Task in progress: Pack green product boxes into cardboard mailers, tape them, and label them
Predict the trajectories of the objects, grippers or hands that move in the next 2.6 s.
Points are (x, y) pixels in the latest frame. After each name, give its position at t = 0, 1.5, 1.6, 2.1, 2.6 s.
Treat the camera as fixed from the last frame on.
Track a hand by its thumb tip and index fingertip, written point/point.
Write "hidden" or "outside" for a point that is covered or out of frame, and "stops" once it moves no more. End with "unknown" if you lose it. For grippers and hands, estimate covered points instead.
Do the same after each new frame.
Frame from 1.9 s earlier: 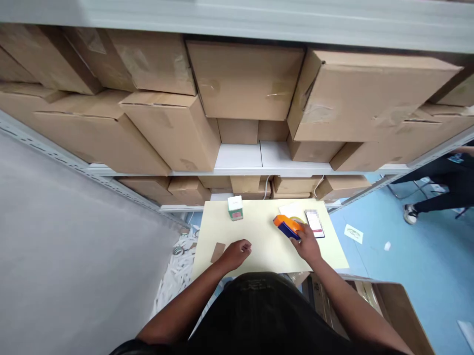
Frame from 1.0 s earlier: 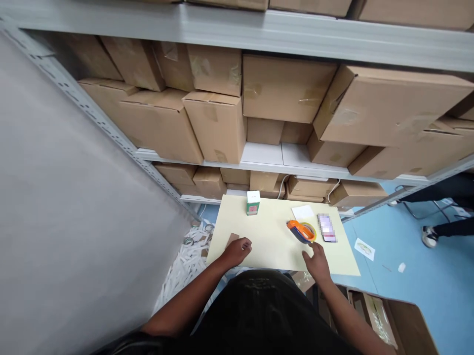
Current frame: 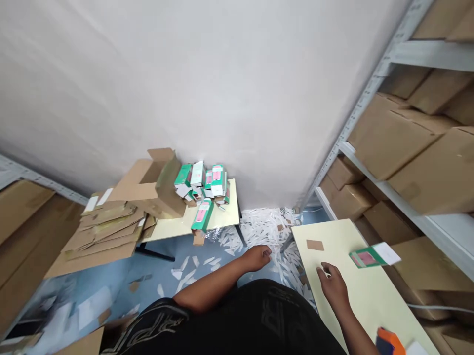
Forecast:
small brown cardboard mailer: hidden (115, 223) (115, 223) (115, 223) (89, 223)
left hand: (269, 259)/(271, 257) (118, 240)/(120, 236) (107, 241)/(106, 235) (100, 228)/(108, 214) (73, 216)/(82, 209)
right hand: (320, 267)/(320, 265) (185, 223)/(189, 224) (179, 224)/(184, 226) (132, 240)/(143, 242) (128, 236)/(138, 238)

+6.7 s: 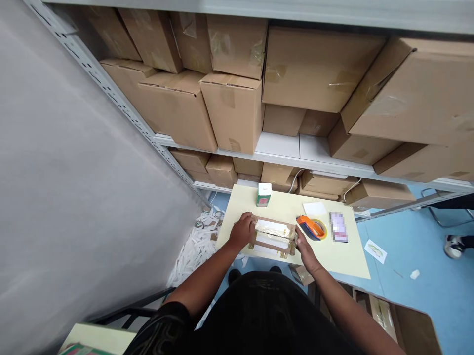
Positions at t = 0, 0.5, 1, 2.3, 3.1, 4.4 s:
orange and blue tape dispenser: (311, 228) (311, 228) (311, 228) (274, 223) (276, 226) (321, 235)
left hand: (253, 223)/(256, 222) (256, 224)/(252, 211) (262, 224)/(267, 213) (260, 213)/(264, 218) unknown
right hand: (295, 238)/(295, 226) (287, 238)/(294, 224) (288, 234)/(294, 221) (273, 223)/(282, 229) (274, 223)/(284, 227) (321, 230)/(332, 240)

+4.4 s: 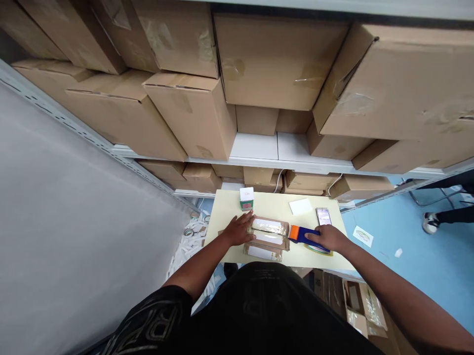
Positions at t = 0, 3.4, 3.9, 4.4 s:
small brown cardboard mailer: (267, 238) (268, 243) (265, 260) outside
left hand: (254, 238)/(255, 216) (255, 256)/(249, 235) (244, 280)/(242, 268) outside
right hand: (306, 234)/(318, 242) (286, 248)/(287, 238) (284, 247)/(280, 238) outside/(215, 338)

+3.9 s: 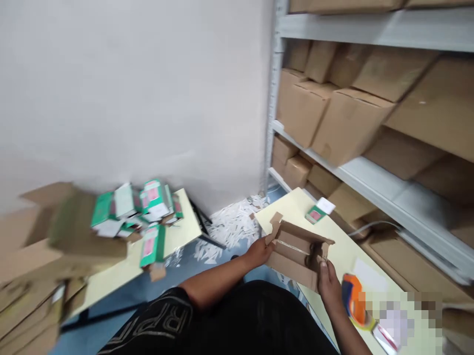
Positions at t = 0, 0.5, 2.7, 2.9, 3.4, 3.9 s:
small brown cardboard mailer: (296, 252) (179, 278) (4, 292) (6, 290) (1, 303) (36, 294)
bunch of crumpled white paper: hidden hidden (89, 222) (55, 223) (62, 281) (143, 262)
left hand: (275, 242)/(277, 237) (171, 275)/(182, 263) (62, 231)/(70, 220) (8, 235)/(13, 222) outside/(8, 283) outside
right hand: (321, 262)/(320, 257) (228, 254)/(236, 246) (99, 260)/(111, 260) (98, 260)/(110, 260) (97, 264)/(106, 265) (128, 282)/(136, 281)

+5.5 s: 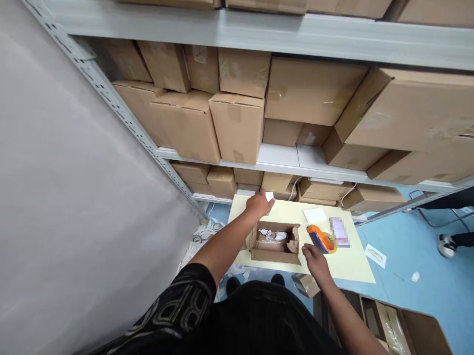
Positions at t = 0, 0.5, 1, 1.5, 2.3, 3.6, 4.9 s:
small brown cardboard mailer: (275, 243) (275, 243) (275, 243) (275, 243) (275, 243) (290, 287) hidden
green and pink product box: (267, 199) (271, 195) (279, 230) (272, 228) (289, 232) (289, 290) hidden
bunch of crumpled white paper: (273, 236) (273, 236) hidden hidden hidden (266, 263) outside
left hand: (274, 201)/(263, 196) (266, 192)/(258, 188) (257, 233)/(249, 228) (252, 232)/(244, 229) (270, 242)/(268, 233) (264, 309)/(239, 300) unknown
right hand: (305, 247)/(303, 246) (315, 245)/(311, 245) (296, 233)/(290, 229) (290, 234)/(285, 230) (306, 236)/(302, 234) (290, 248)/(295, 254) outside

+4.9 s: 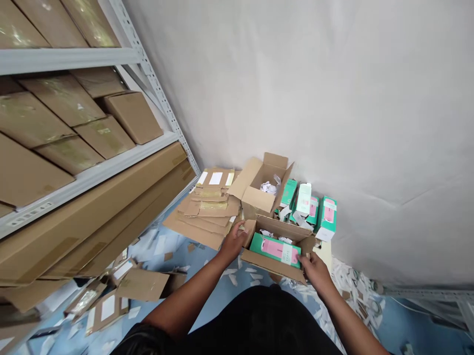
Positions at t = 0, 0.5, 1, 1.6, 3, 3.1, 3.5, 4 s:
small brown cardboard mailer: (276, 250) (267, 235) (254, 228) (260, 226) outside outside outside outside
green and pink product box: (276, 250) (267, 238) (256, 232) (263, 231) outside outside outside outside
bunch of crumpled white paper: (276, 237) (267, 226) (262, 222) (266, 220) (376, 346) outside outside outside
bunch of crumpled white paper: hidden hidden hidden (265, 169) outside outside outside outside
left hand: (246, 230)/(245, 221) (258, 187)/(258, 182) (272, 187)/(271, 184) (263, 177)/(265, 171) (343, 308)/(342, 292) (370, 337)/(368, 317) outside outside
right hand: (299, 255)/(301, 261) (290, 240)/(291, 245) (276, 240)/(276, 245) (284, 236)/(284, 241) outside outside outside outside

